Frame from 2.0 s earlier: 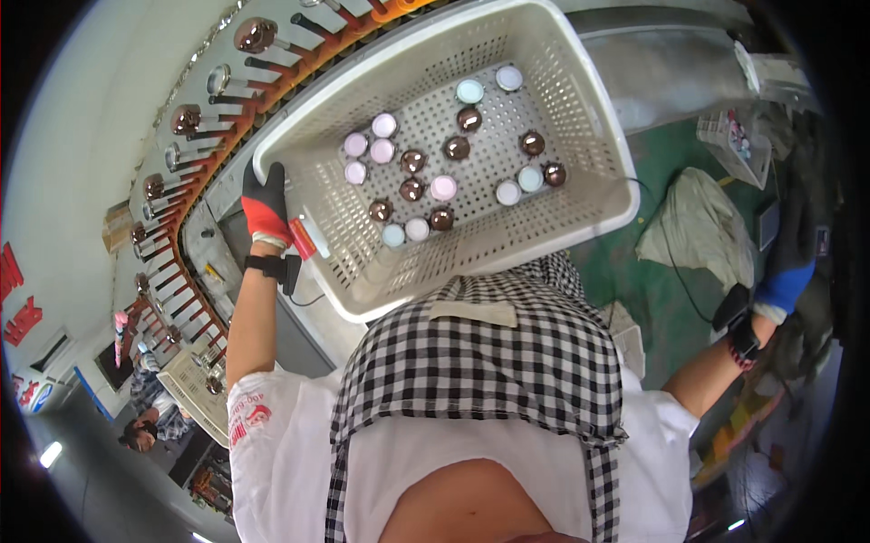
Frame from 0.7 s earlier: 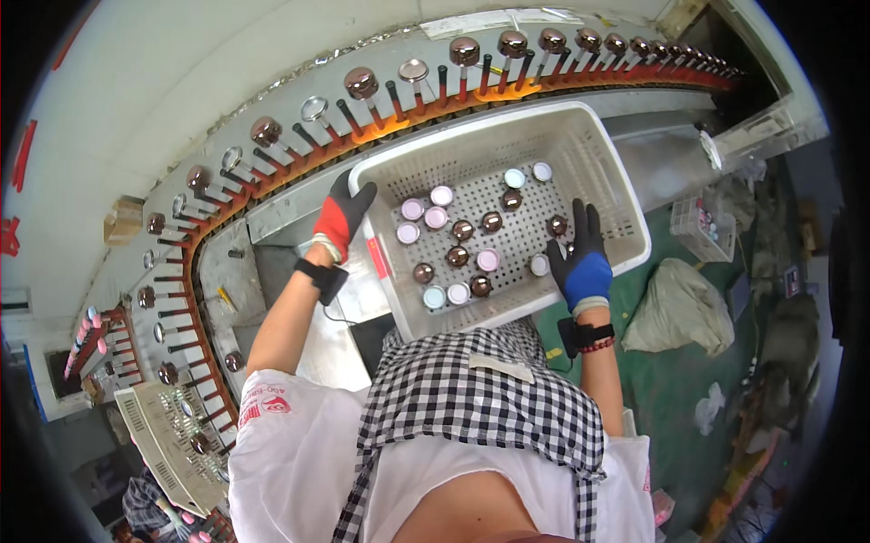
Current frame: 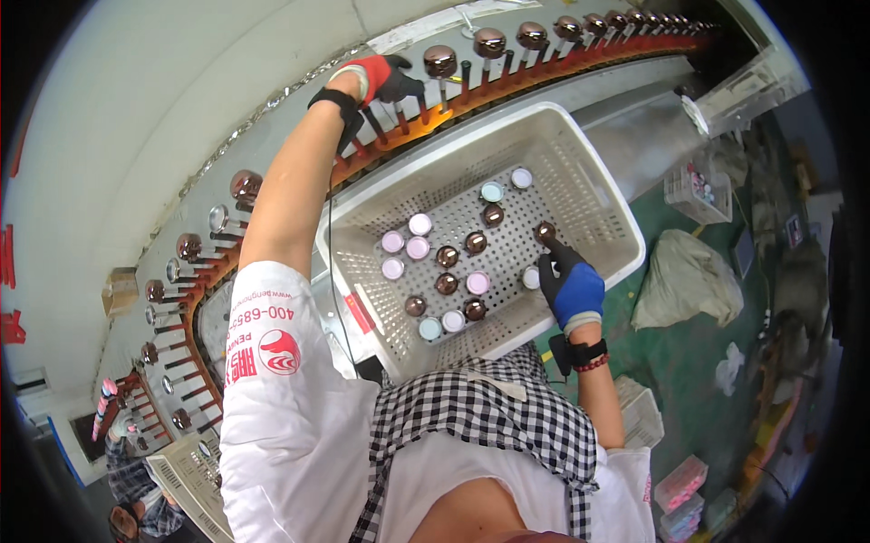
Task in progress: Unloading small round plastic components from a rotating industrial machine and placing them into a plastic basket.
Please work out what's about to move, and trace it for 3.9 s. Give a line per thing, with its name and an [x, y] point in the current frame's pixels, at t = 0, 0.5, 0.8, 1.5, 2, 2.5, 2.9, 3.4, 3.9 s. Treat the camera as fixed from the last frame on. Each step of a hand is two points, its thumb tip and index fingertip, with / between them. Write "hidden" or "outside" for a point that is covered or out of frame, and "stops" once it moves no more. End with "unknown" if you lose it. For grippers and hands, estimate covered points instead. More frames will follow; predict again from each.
white perforated plastic basket: [476, 244] [492, 238] [500, 236] [516, 237] [497, 234] [495, 230] [495, 239] [492, 230] [494, 217]
shiny copper round cap: hidden hidden hidden [543, 32] [543, 32] [444, 44] [442, 131] [258, 264] hidden
left hand: [421, 87]/[407, 67] [480, 103]/[476, 42] [446, 85]/[442, 68] [461, 61]/[442, 52] [485, 204]/[501, 177] [461, 63]/[440, 39] [472, 158]/[443, 110] [263, 259]/[236, 246] [154, 431]/[147, 418]
right hand: [547, 259]/[549, 244] [557, 257]/[559, 242] [563, 250]/[563, 236] [558, 250]/[558, 235] [559, 252]/[559, 238] [559, 250]/[560, 235] [561, 244]/[562, 230] [570, 241]/[569, 228] [550, 230]/[545, 225]

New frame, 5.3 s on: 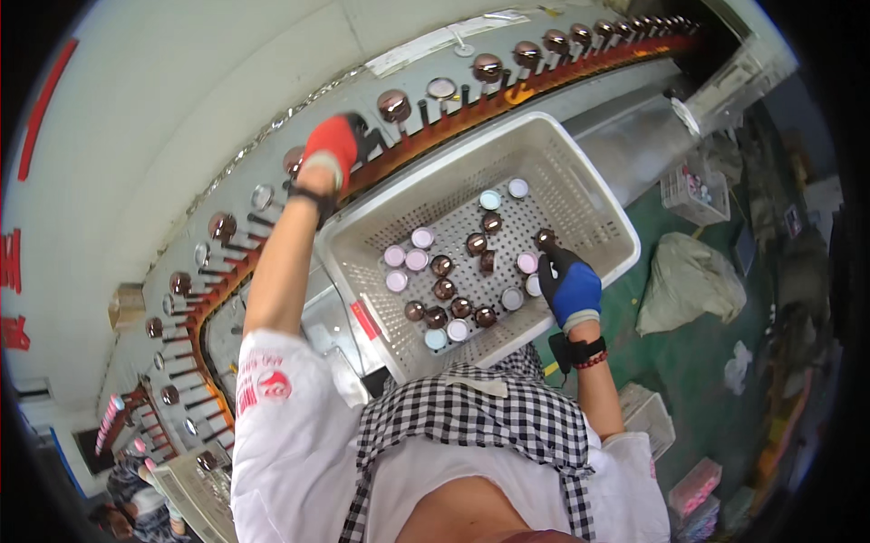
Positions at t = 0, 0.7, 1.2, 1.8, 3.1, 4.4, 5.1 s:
shiny copper round cap: hidden hidden hidden hidden [443, 59] [418, 237] hidden
left hand: [373, 135]/[360, 128] [443, 94]/[428, 65] [388, 118]/[378, 101] [412, 97]/[398, 68] [369, 116]/[360, 100] [416, 225]/[424, 194] [405, 214]/[401, 170]

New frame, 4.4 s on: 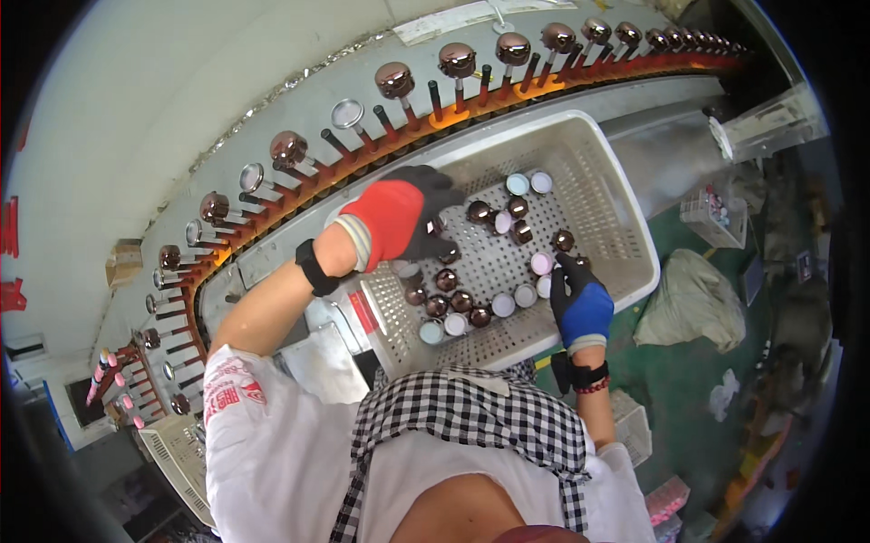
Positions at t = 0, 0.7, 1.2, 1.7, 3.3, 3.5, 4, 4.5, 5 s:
white perforated plastic basket: [496, 247] [495, 249] [471, 258] [475, 266] [471, 266] [471, 266] [582, 206] [584, 194] [582, 192]
shiny copper round cap: [513, 48] [513, 48] [513, 48] [315, 216] hidden hidden hidden hidden hidden
shiny copper round cap: hidden hidden hidden hidden hidden hidden [553, 56] [570, 115] [581, 176]
left hand: [433, 213]/[447, 182] [424, 200]/[426, 153] [380, 205]/[373, 189] [382, 210]/[383, 194] [172, 452]/[167, 451] [202, 363]/[197, 343] [488, 150]/[472, 140] [467, 142]/[455, 150] [456, 149]/[454, 151]
right hand: [558, 269]/[559, 257] [556, 267]/[559, 253] [434, 131]/[435, 84] [386, 177]/[395, 163] [431, 69]/[417, 55] [448, 61]/[444, 62] [480, 65]/[476, 46] [510, 62]/[509, 41] [551, 123]/[540, 105]

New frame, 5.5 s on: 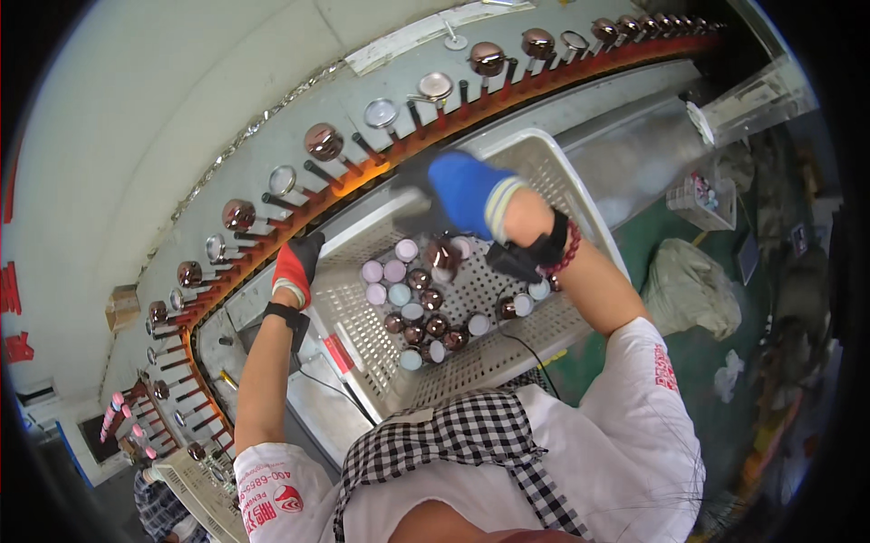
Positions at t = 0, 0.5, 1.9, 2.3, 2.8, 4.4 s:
white perforated plastic basket: [462, 278] [462, 266] [479, 238] [466, 260] [446, 257] [453, 264]
shiny copper round cap: [487, 58] [459, 152] hidden hidden hidden hidden
left hand: [318, 244]/[315, 245] [315, 243]/[320, 238] [318, 201]/[324, 199] [318, 197]/[329, 191] [309, 198]/[314, 197] [332, 152]/[350, 132]
right hand: [404, 213]/[399, 184] [450, 163]/[450, 152] [630, 207]/[633, 195] [646, 252]/[655, 241] [623, 233]/[634, 226] [604, 242]/[609, 236]

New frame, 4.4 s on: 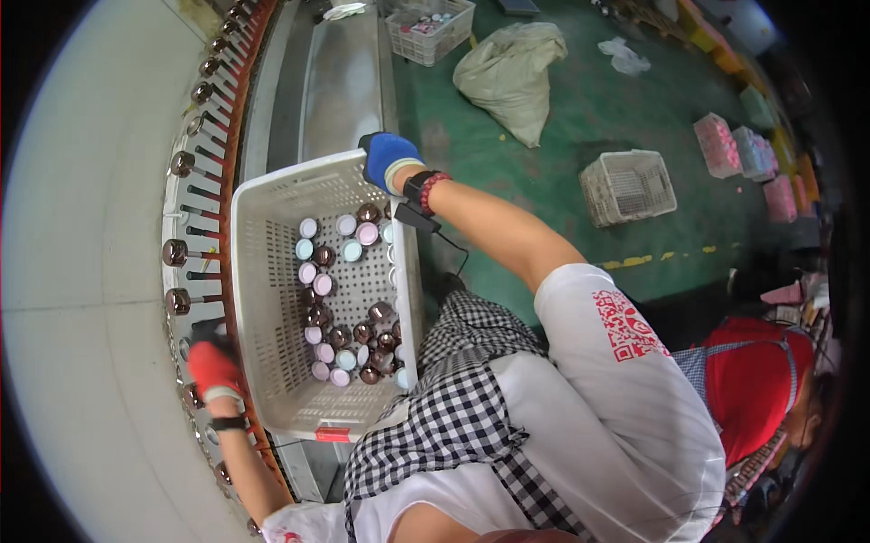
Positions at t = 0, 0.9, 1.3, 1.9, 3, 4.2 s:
white perforated plastic basket: [326, 292] [338, 300] [335, 312] [336, 304] [347, 292] [330, 304]
left hand: [218, 339]/[211, 319] [276, 325]/[263, 318] [253, 336]/[242, 331] [247, 332]/[252, 336] [222, 282]/[189, 262] [208, 285]/[194, 278]
right hand: [364, 161]/[364, 155] [376, 159]/[368, 147] [378, 164]/[374, 151] [381, 159]/[379, 146] [385, 156]/[385, 142] [374, 165]/[379, 150]

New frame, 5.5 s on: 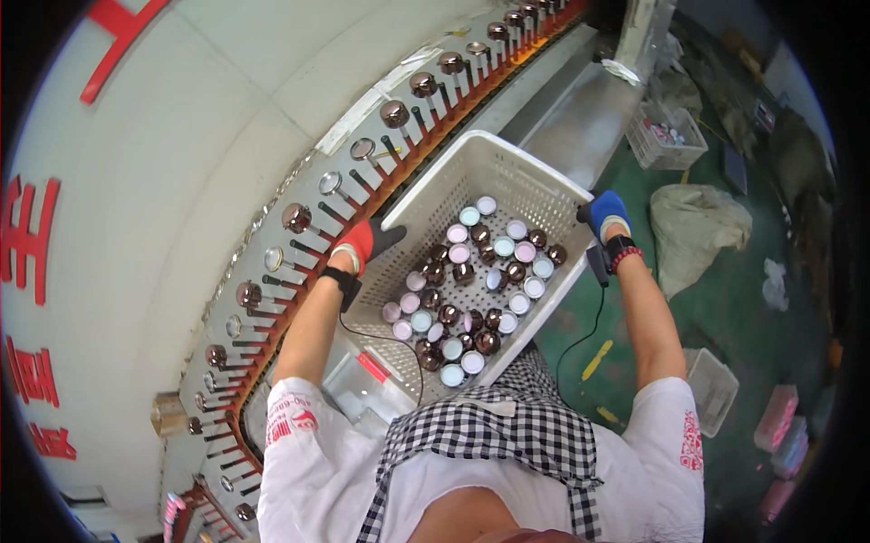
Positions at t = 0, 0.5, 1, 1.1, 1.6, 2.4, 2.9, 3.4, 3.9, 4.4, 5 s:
white perforated plastic basket: [469, 271] [468, 271] [452, 275] [451, 274] [462, 271] [458, 273] [446, 273] [459, 272] [459, 270] [469, 272] [472, 277]
shiny copper round cap: [394, 114] [394, 114] [342, 139] [330, 150] hidden hidden hidden hidden hidden hidden hidden
shiny copper round cap: hidden hidden hidden hidden hidden hidden hidden [424, 81] [397, 105] [430, 209] hidden
left hand: [403, 233]/[386, 227] [404, 231]/[393, 222] [364, 143]/[352, 129] [355, 154]/[343, 153] [410, 195]/[405, 162] [423, 188]/[417, 179] [401, 107]/[384, 88] [430, 202]/[431, 180] [410, 113]/[396, 81] [434, 219]/[437, 174] [388, 253]/[379, 248]

